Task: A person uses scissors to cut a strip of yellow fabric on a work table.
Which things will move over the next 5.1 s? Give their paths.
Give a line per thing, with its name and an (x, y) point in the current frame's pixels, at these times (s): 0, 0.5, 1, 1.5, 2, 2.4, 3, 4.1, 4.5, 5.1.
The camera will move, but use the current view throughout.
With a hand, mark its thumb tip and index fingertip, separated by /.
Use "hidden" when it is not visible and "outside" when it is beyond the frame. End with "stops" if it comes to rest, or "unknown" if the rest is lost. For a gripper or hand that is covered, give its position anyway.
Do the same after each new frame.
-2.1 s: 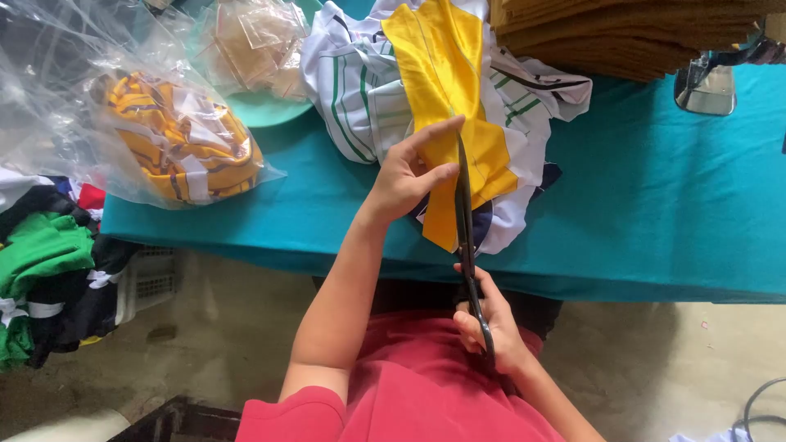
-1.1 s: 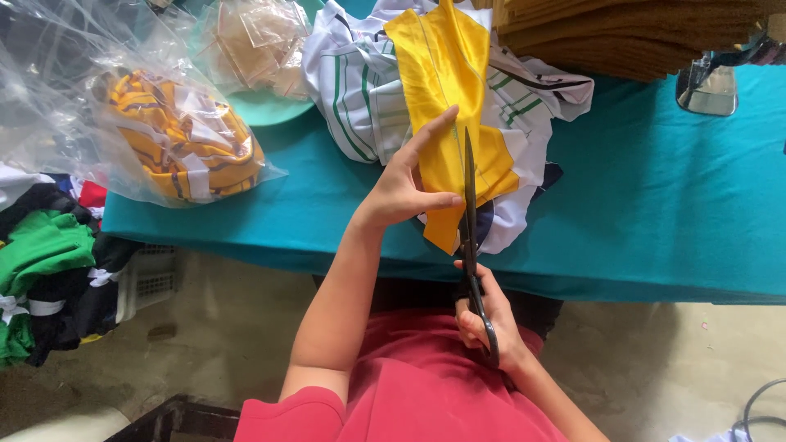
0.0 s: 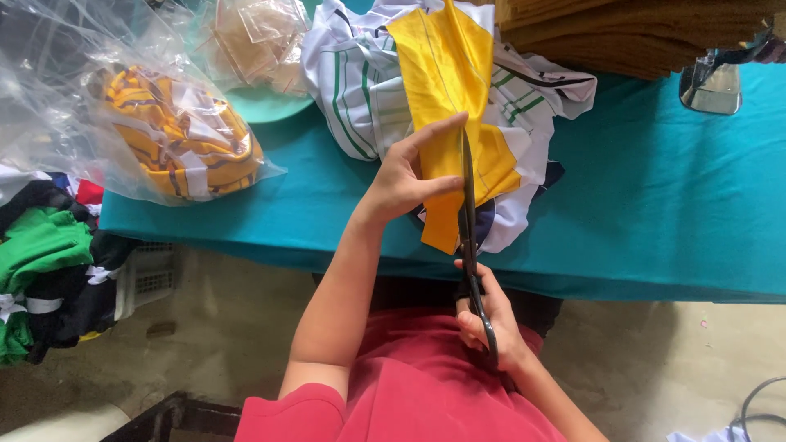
yellow fabric strip: (452, 133) (455, 133) (455, 137) (454, 137) (454, 140) (455, 140) (455, 143) (455, 146) stops
left hand: (463, 182)/(466, 121) (468, 189)/(466, 118) (462, 171)/(466, 119) (467, 180)/(465, 115) (469, 192)/(465, 115) (470, 195)/(466, 117) (465, 179)/(463, 116) (469, 187)/(463, 115) (462, 174)/(462, 120) (470, 202)/(461, 116)

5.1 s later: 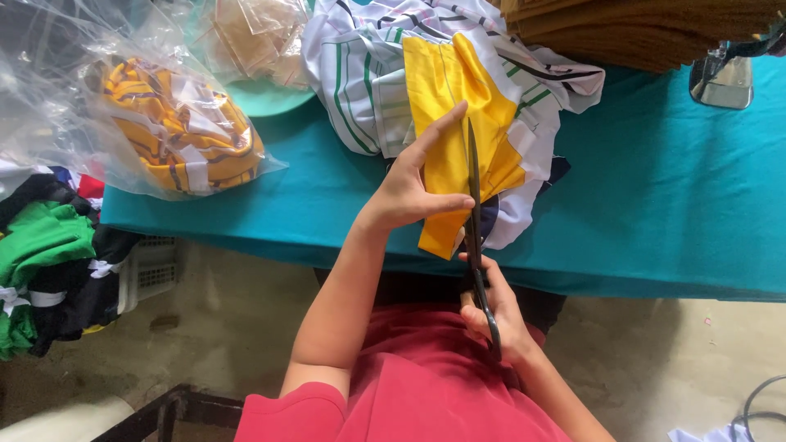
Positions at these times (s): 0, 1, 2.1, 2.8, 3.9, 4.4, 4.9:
yellow fabric strip: (458, 145) (460, 152) (459, 154) (462, 160) (461, 165) (462, 165) (461, 173)
left hand: (473, 199)/(464, 110) (469, 184)/(461, 106) (463, 168)/(462, 111) (477, 202)/(460, 102) (470, 195)/(454, 97) (474, 201)/(454, 99) (460, 166)/(461, 108)

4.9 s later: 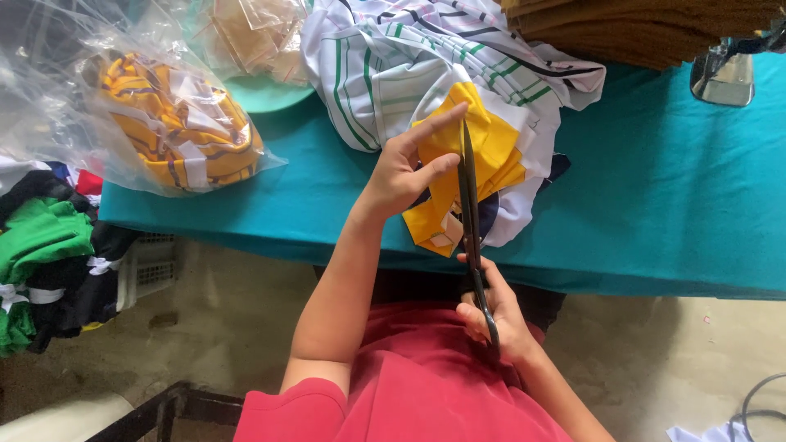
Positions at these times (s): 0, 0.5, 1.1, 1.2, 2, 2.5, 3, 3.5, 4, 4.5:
left hand: (461, 162)/(462, 103) (470, 187)/(458, 95) (474, 196)/(457, 96) (474, 197)/(458, 96) (472, 177)/(466, 96) (470, 186)/(464, 98) (465, 176)/(454, 92) (439, 143)/(455, 133) (443, 137)/(459, 134) (444, 145)/(465, 141)

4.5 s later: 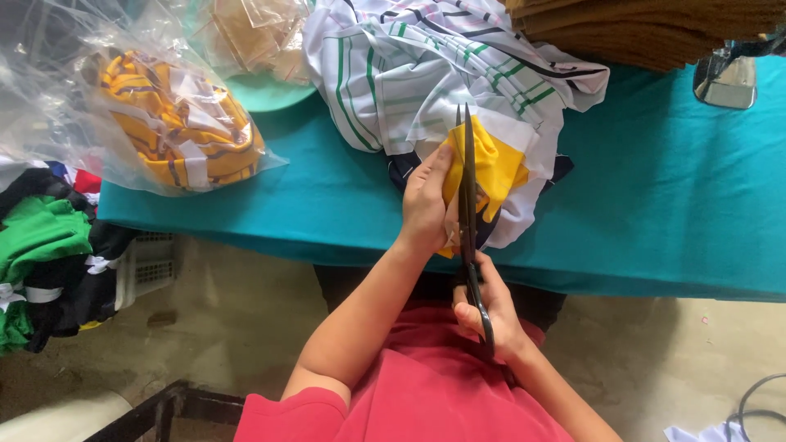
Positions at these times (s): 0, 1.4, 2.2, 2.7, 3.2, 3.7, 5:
black scissors: (468, 230) (503, 124) stops
yellow fabric strip: (481, 172) (463, 195) (458, 201) stops
left hand: (447, 147)/(469, 143) (434, 183)/(456, 178) (471, 127)/(489, 116) (555, 195)/(557, 182) (513, 221)/(515, 219) (503, 342)/(513, 273) (472, 212)/(513, 200)
right hand: (454, 311)/(454, 253) (500, 174)/(504, 124) (521, 171)/(508, 208) (468, 221)/(493, 140) (485, 267)/(498, 205) (435, 292)/(438, 243) (522, 237)/(514, 184)

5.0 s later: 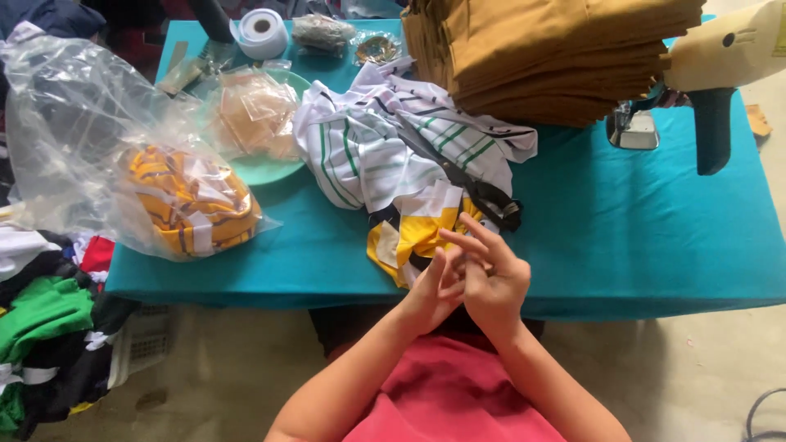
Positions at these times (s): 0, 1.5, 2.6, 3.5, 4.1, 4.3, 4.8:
yellow fabric strip: (415, 238) (415, 238) (423, 223) (454, 223) (456, 232) (451, 229) (463, 240)
left hand: (440, 247)/(476, 236) (497, 299)/(496, 303) (393, 212)/(398, 207) (416, 233)/(416, 227) (446, 265)/(447, 264) (413, 254)/(435, 235) (434, 239)/(426, 254)
right hand: (479, 260)/(463, 216) (480, 262)/(466, 230) (453, 229)/(467, 187) (487, 250)/(498, 252) (477, 253)/(468, 254) (469, 259)/(466, 260) (473, 250)/(474, 246)

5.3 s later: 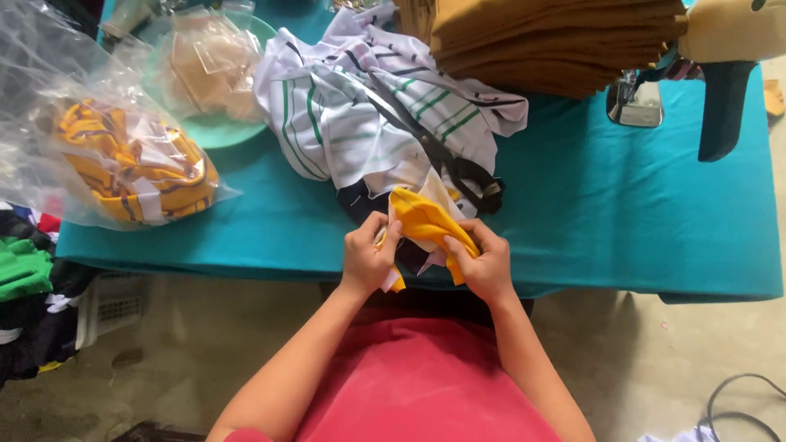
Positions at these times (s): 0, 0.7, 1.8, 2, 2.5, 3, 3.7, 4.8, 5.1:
black scissors: (435, 150) (435, 150) (435, 150) (435, 150) (432, 145) (437, 151) (448, 151) (401, 169) (408, 193)
yellow fabric strip: (426, 223) (425, 229) (412, 148) (410, 152) (380, 177) (370, 181) (375, 188) (423, 124) (422, 146)
left hand: (400, 222)/(395, 236) (412, 237)/(404, 222) (372, 162)/(372, 154) (360, 146)/(348, 143) (336, 143)/(346, 139) (320, 173)/(342, 156) (333, 185)/(358, 165) (405, 95)/(435, 85) (364, 93)/(405, 105)
right hand: (445, 236)/(446, 230) (440, 247)/(440, 237) (413, 96)/(409, 85) (456, 92)/(456, 84) (466, 159)/(468, 146) (444, 187)/(474, 162) (455, 164)/(475, 194) (412, 175)/(399, 184) (400, 241)/(407, 222)

